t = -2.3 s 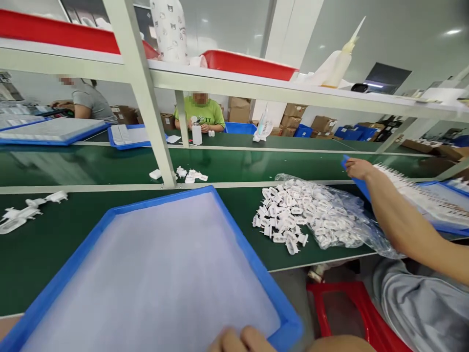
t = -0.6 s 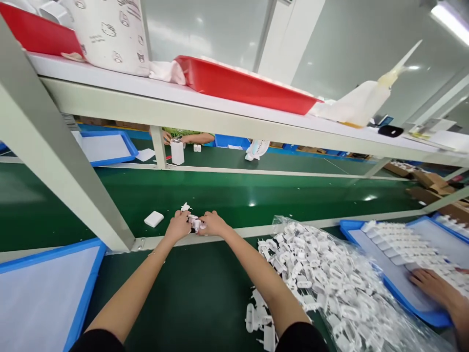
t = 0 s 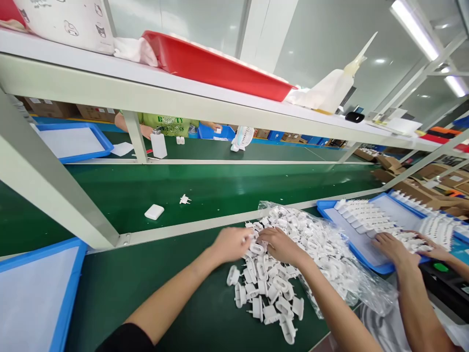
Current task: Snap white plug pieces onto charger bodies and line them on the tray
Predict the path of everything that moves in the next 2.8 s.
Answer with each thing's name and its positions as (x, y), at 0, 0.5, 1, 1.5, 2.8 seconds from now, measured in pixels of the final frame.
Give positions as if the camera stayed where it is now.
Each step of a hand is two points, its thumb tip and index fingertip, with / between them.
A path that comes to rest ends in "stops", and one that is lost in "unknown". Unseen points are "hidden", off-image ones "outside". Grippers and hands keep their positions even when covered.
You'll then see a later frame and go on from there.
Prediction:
white plug piece: (185, 199) (218, 209) hidden hidden hidden
white charger body: (154, 211) (154, 211) (189, 228) (217, 242) (213, 262)
white plug piece: hidden hidden (253, 240) (250, 248) (219, 244)
left hand: (240, 237)/(248, 228) (215, 214)/(218, 212) (205, 208)/(198, 194) (211, 236)/(209, 216) (218, 254)/(218, 248)
right hand: (271, 245)/(257, 242) (262, 248)/(254, 240) (256, 240)/(254, 236) (254, 251)/(250, 245) (223, 244)/(218, 244)

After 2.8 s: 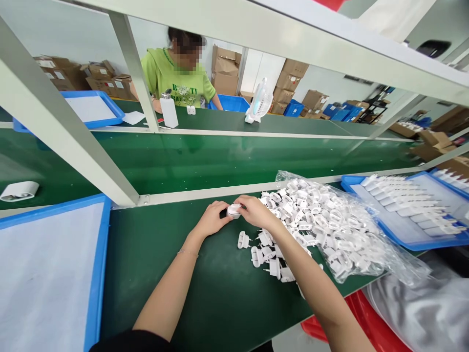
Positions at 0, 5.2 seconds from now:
white charger body: (20, 191) (193, 180)
left hand: (233, 217)/(233, 212) (194, 181)/(196, 170)

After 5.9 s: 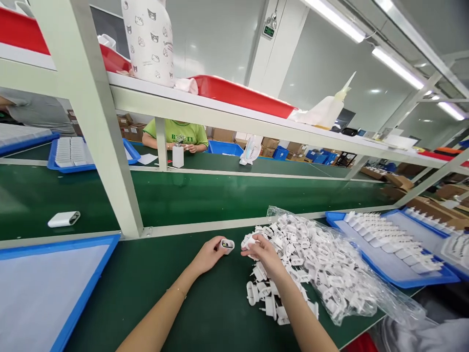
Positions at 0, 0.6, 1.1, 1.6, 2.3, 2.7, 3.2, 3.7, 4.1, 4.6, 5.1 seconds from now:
white charger body: (226, 245) (226, 252) (226, 252) (224, 265) outside outside outside hidden hidden hidden hidden
white plug piece: (248, 242) (232, 244) (230, 246) (227, 255) outside outside outside hidden hidden hidden hidden
white charger body: (64, 219) (64, 219) (64, 219) (64, 219) (64, 219) (64, 219) (64, 219) (196, 215) (229, 257) (228, 259) (229, 267)
white plug piece: hidden hidden hidden hidden hidden hidden hidden hidden hidden (270, 238) (238, 248)
left hand: (228, 246)/(229, 242) (230, 256)/(229, 252) (228, 251)/(230, 247) (227, 268)/(225, 260) outside outside (175, 226)/(180, 216) (197, 219)/(192, 211) (225, 266)/(230, 248) (224, 255)/(223, 246) (241, 238)/(240, 237)
right hand: (249, 241)/(250, 243) (233, 246)/(232, 245) (231, 250)/(232, 249) (231, 260)/(225, 254) unknown

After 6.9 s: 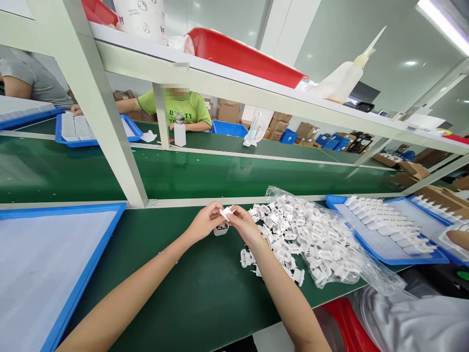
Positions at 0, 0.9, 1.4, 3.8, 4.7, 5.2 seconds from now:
white charger body: (221, 230) (222, 229) (222, 229) outside stops
white plug piece: (226, 213) (222, 223) (223, 223) outside stops
white charger body: hidden hidden hidden hidden (172, 170) (178, 191)
left hand: (228, 216)/(223, 211) (221, 233)/(222, 225) (221, 225)/(218, 227) (41, 196)/(29, 193) (164, 168)/(176, 159) (171, 188)/(180, 174)
right hand: (228, 214)/(229, 213) (224, 224)/(221, 224) (226, 229)/(223, 225) unknown

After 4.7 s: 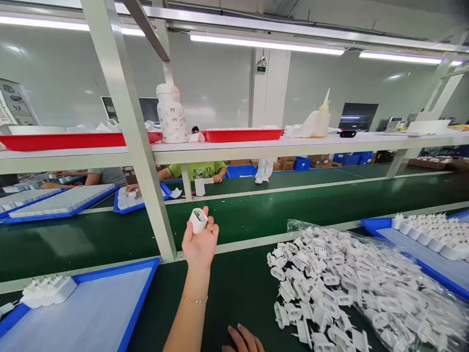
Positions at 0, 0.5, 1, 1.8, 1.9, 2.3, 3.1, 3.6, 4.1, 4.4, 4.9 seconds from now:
white charger body: (198, 220) (203, 237) (217, 234) (244, 267) stops
white plug piece: hidden hidden hidden (284, 274) (282, 281) (261, 262) (248, 256) (246, 264) stops
left hand: (192, 220)/(200, 211) (198, 235)/(204, 223) (211, 232)/(216, 224) (244, 273)/(246, 264) (244, 273)/(246, 265) (246, 274)/(246, 270) (247, 276)/(246, 270) (247, 275)/(246, 271) (247, 274)/(245, 272) (247, 275)/(246, 270) (245, 267)/(243, 270)

